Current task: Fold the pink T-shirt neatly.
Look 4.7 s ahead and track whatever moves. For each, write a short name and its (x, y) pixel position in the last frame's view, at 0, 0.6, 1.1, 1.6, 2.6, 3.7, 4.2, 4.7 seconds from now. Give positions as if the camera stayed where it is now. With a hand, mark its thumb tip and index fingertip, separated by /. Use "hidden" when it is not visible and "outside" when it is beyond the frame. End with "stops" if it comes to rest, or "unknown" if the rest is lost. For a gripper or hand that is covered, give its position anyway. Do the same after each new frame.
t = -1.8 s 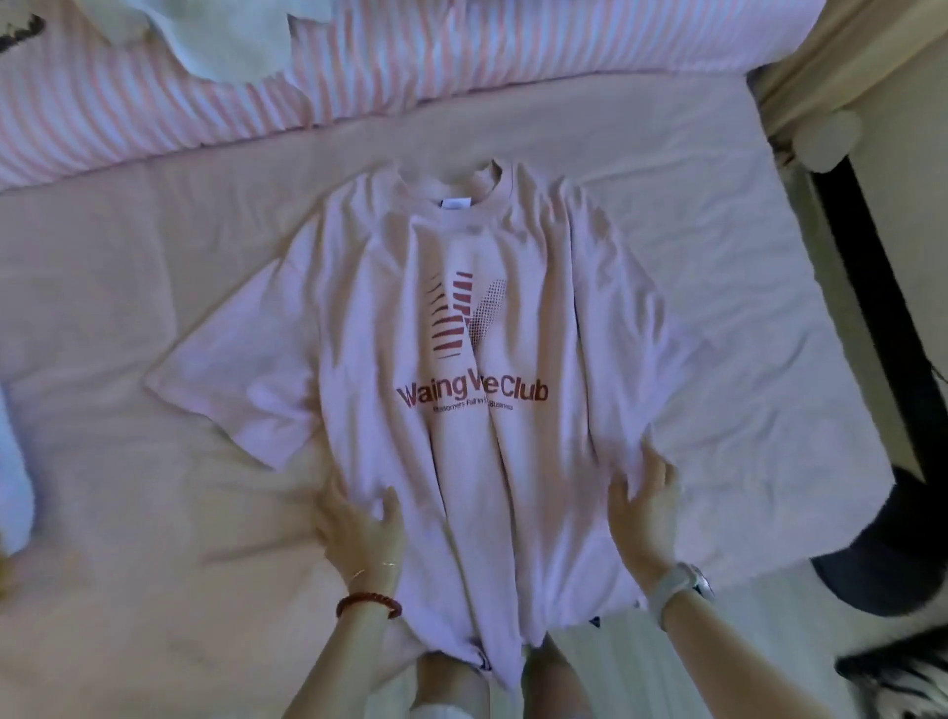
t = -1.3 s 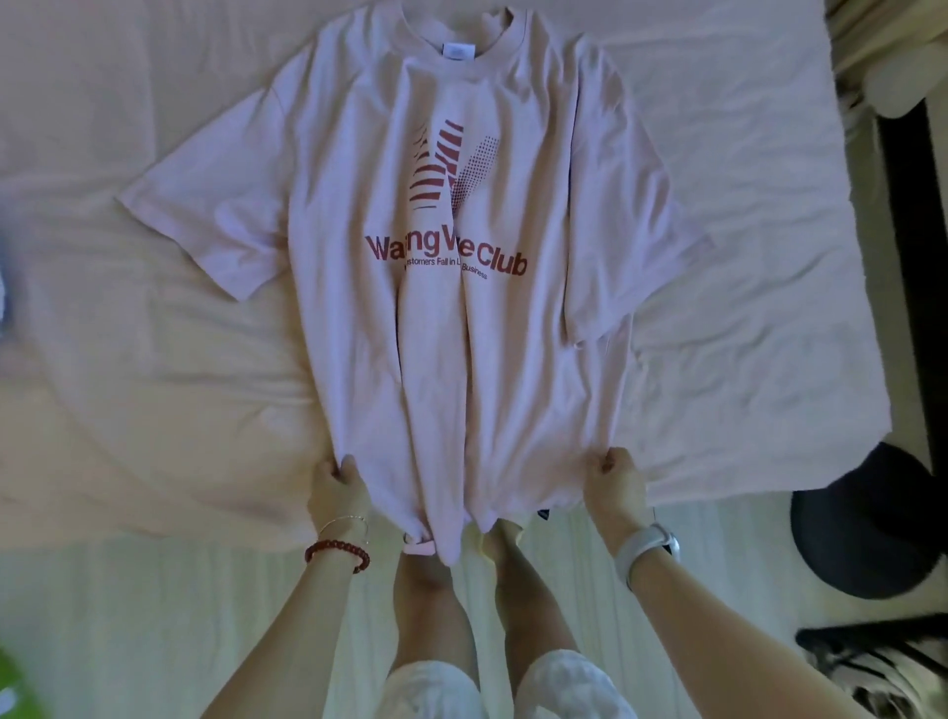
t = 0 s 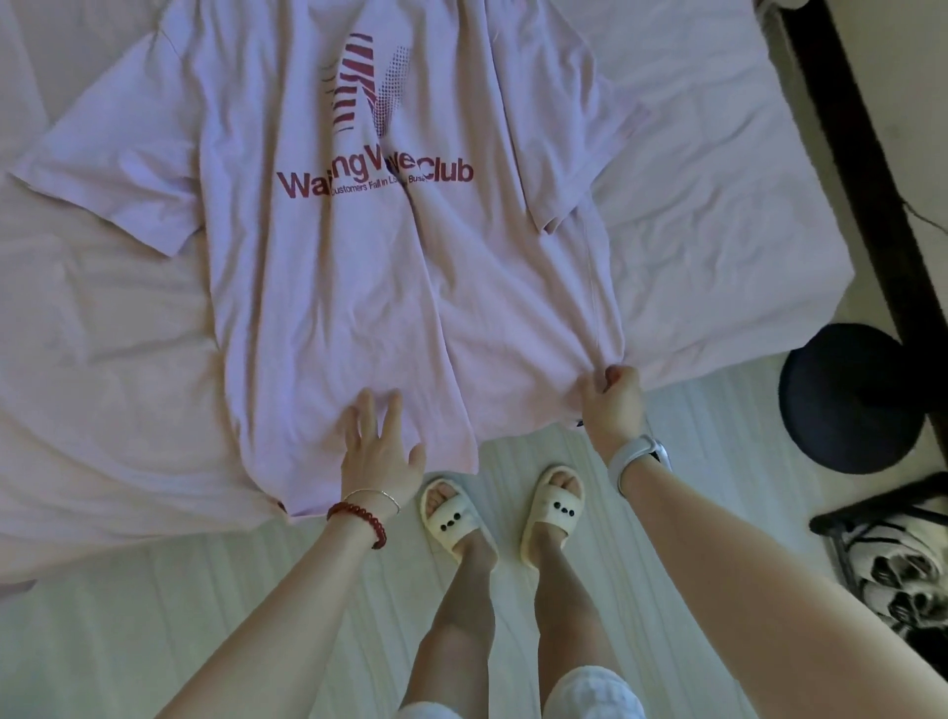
pink T-shirt with red logo: (393, 222) (401, 229) (423, 241) (423, 241) (462, 204) (441, 200) (411, 247) (420, 254)
left hand: (413, 440)/(391, 386) (526, 412)/(524, 345) (551, 388)/(535, 338) (519, 109)/(516, 84) outside outside/(482, 2) (501, 140)/(508, 136) (370, 175)/(358, 175)
right hand: (588, 376)/(598, 374) (754, 352)/(740, 350) (743, 342)/(742, 312) (675, 105)/(674, 119) (768, 23)/(749, 63) (573, 16)/outside (635, 179)/(602, 169) (533, 222)/(517, 187)

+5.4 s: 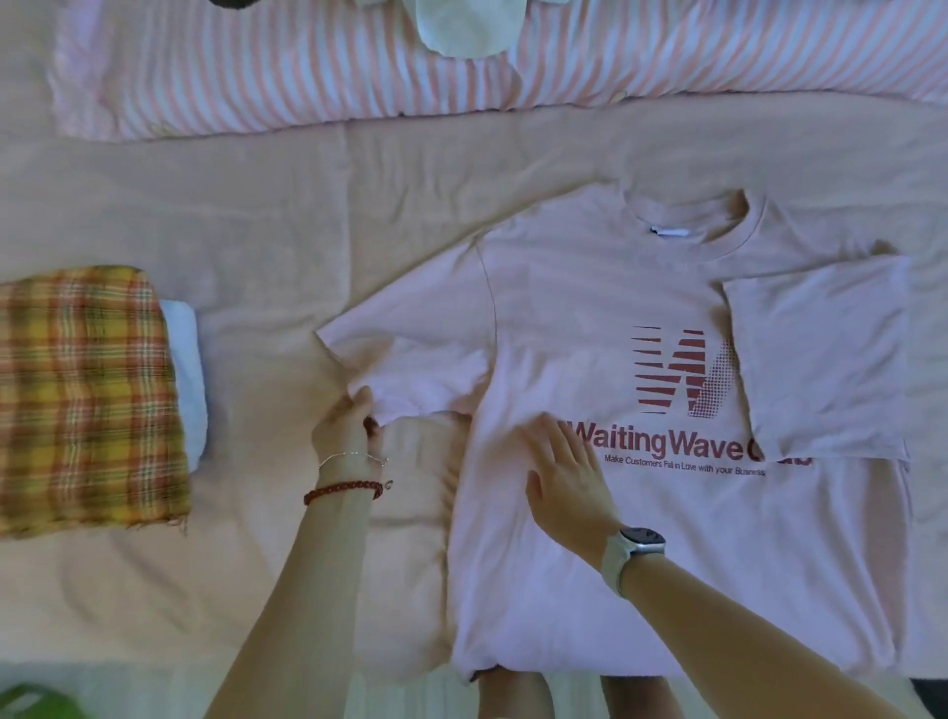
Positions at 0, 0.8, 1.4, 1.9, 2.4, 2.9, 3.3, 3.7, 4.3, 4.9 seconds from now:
pink T-shirt with red logo: (674, 437) (630, 403) (602, 409) (684, 438) (689, 439) (676, 425) (669, 432) (673, 431) (683, 434) (686, 422)
left hand: (368, 393)/(365, 396) (367, 415)/(351, 436) (409, 404)/(414, 385) (588, 454)/(579, 426) (571, 391)/(566, 363) (545, 241)/(539, 241) (528, 250)/(531, 235) (589, 392)/(597, 356) (641, 358)/(627, 309) (628, 270)/(610, 206)
right hand: (536, 467)/(522, 421) (339, 334)/(334, 317) (492, 240)/(479, 266) (724, 341)/(705, 314) (684, 337)/(691, 320) (702, 294)/(687, 270) (646, 379)/(623, 351) (646, 454)/(654, 459) (703, 417)/(687, 423) (750, 274)/(761, 216)

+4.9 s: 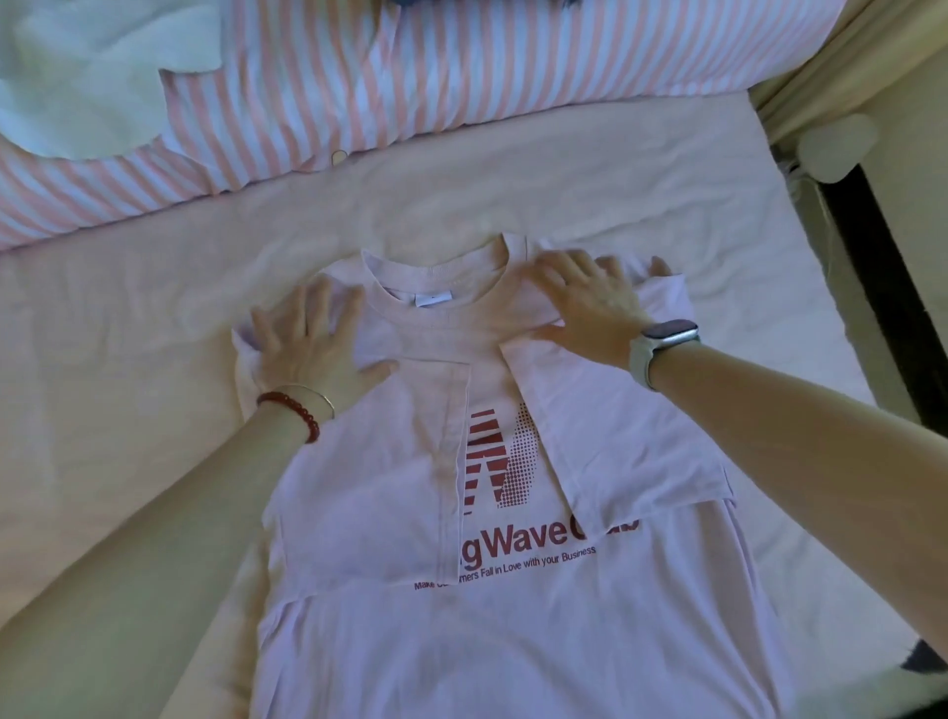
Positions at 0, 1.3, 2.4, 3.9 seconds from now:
pink T-shirt with red logo: (496, 519) (513, 652) (530, 702) (472, 487)
left hand: (396, 354)/(359, 284) outside (239, 550)/(190, 576) (231, 510)/(215, 512)
right hand: (531, 325)/(527, 259) (709, 697)/(679, 659) (715, 436)/(704, 416) (572, 565)/(559, 519)

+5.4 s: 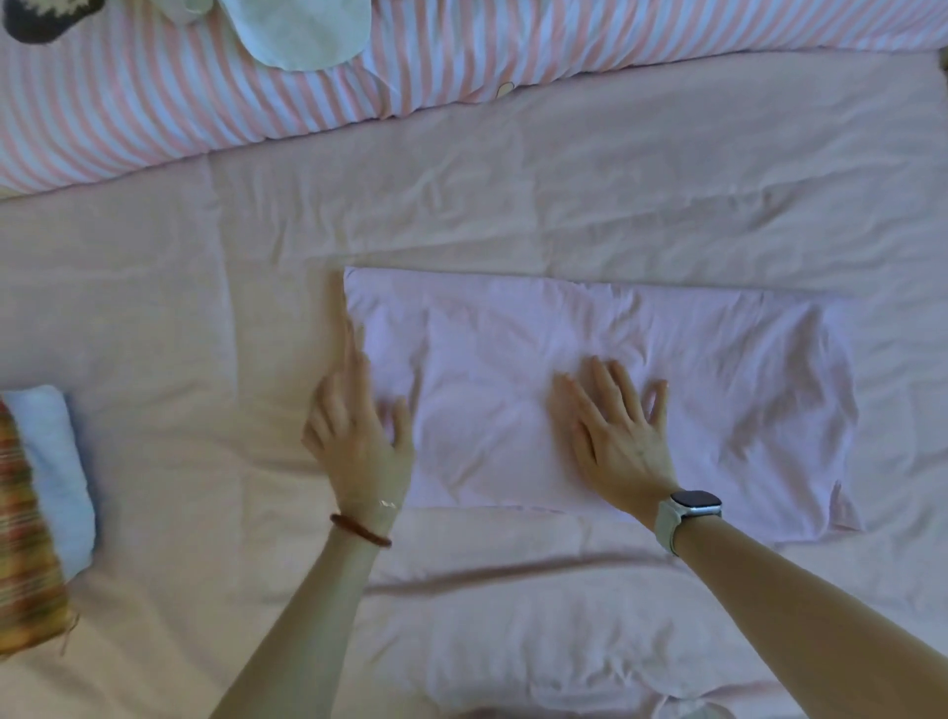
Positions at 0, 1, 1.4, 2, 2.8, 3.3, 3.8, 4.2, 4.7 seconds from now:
pink T-shirt with red logo: (600, 400) (583, 395) (607, 401) (580, 419) (468, 404) (452, 402) (461, 395) (465, 399) (396, 568)
left hand: (401, 398)/(366, 366) (694, 488)/(689, 433) (740, 515)/(754, 486) (454, 440)/(453, 413) (382, 381)/(373, 397) (379, 382)/(350, 339) (368, 417)/(333, 385) (382, 368)/(343, 330) (294, 535)/(260, 497)
right hand: (579, 417)/(569, 380) (818, 329)/(826, 297) (812, 414)/(818, 426) (623, 408)/(611, 351) (547, 460)/(544, 409) (512, 439)/(512, 393) (547, 402)/(551, 352) (553, 395)/(566, 363) (510, 500)/(508, 439)

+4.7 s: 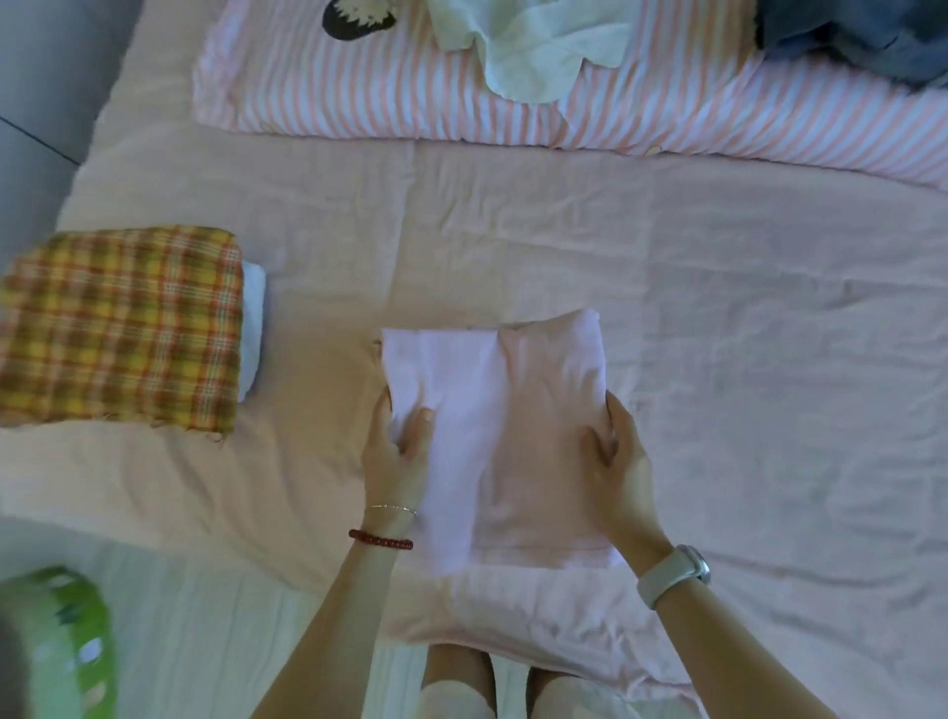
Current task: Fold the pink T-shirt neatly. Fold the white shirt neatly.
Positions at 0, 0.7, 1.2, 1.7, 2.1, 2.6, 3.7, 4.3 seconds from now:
pink T-shirt with red logo: (499, 445) (126, 338) (170, 343) (202, 344) (186, 350) (202, 353) (163, 333) (163, 333)
left hand: (431, 404)/(408, 375) outside (86, 331)/(90, 297) (146, 342)/(149, 310) (39, 313)/(12, 304) (28, 302)/(36, 318) (372, 221)/(363, 173) (426, 273)/(413, 242)
right hand: (586, 432)/(595, 390) (105, 321)/(130, 274) (120, 332)/(122, 290) (170, 337)/(184, 298) (198, 324)/(210, 321) (218, 323)/(237, 321) (453, 238)/(470, 202) (476, 97)/(501, 65)

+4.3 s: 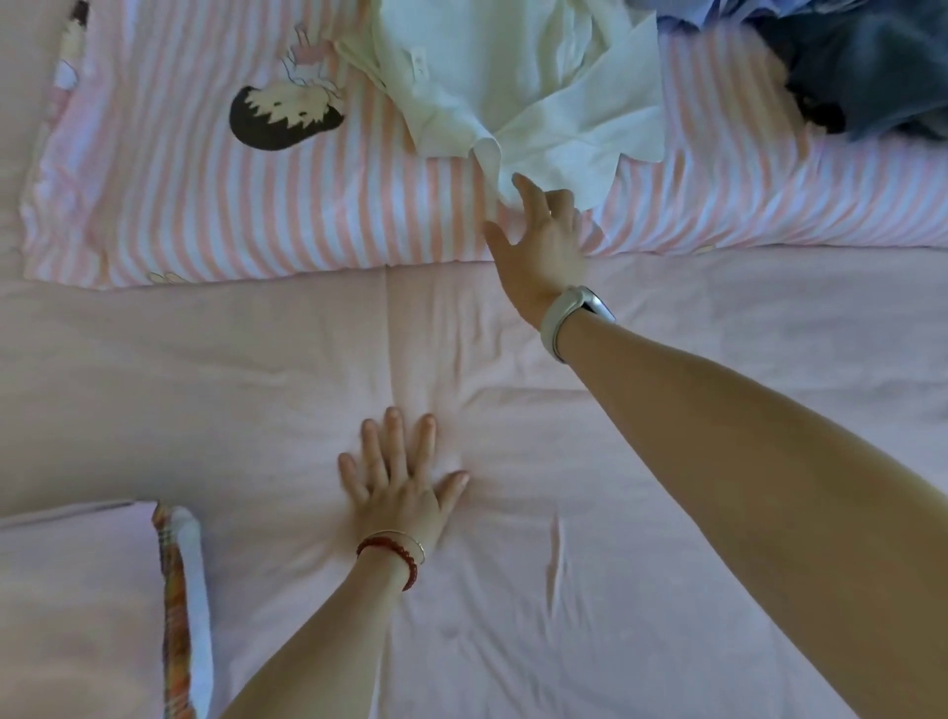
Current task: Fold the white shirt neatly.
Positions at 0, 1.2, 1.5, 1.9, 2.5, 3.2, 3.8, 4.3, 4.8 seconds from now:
white long-sleeved shirt: (518, 74) (513, 488) (547, 594) (559, 615) (554, 590) outside hidden hidden hidden
left hand: (460, 475)/(420, 413) (515, 714)/(501, 693) outside outside outside unknown
right hand: (490, 217)/(516, 171) outside outside outside outside outside unknown

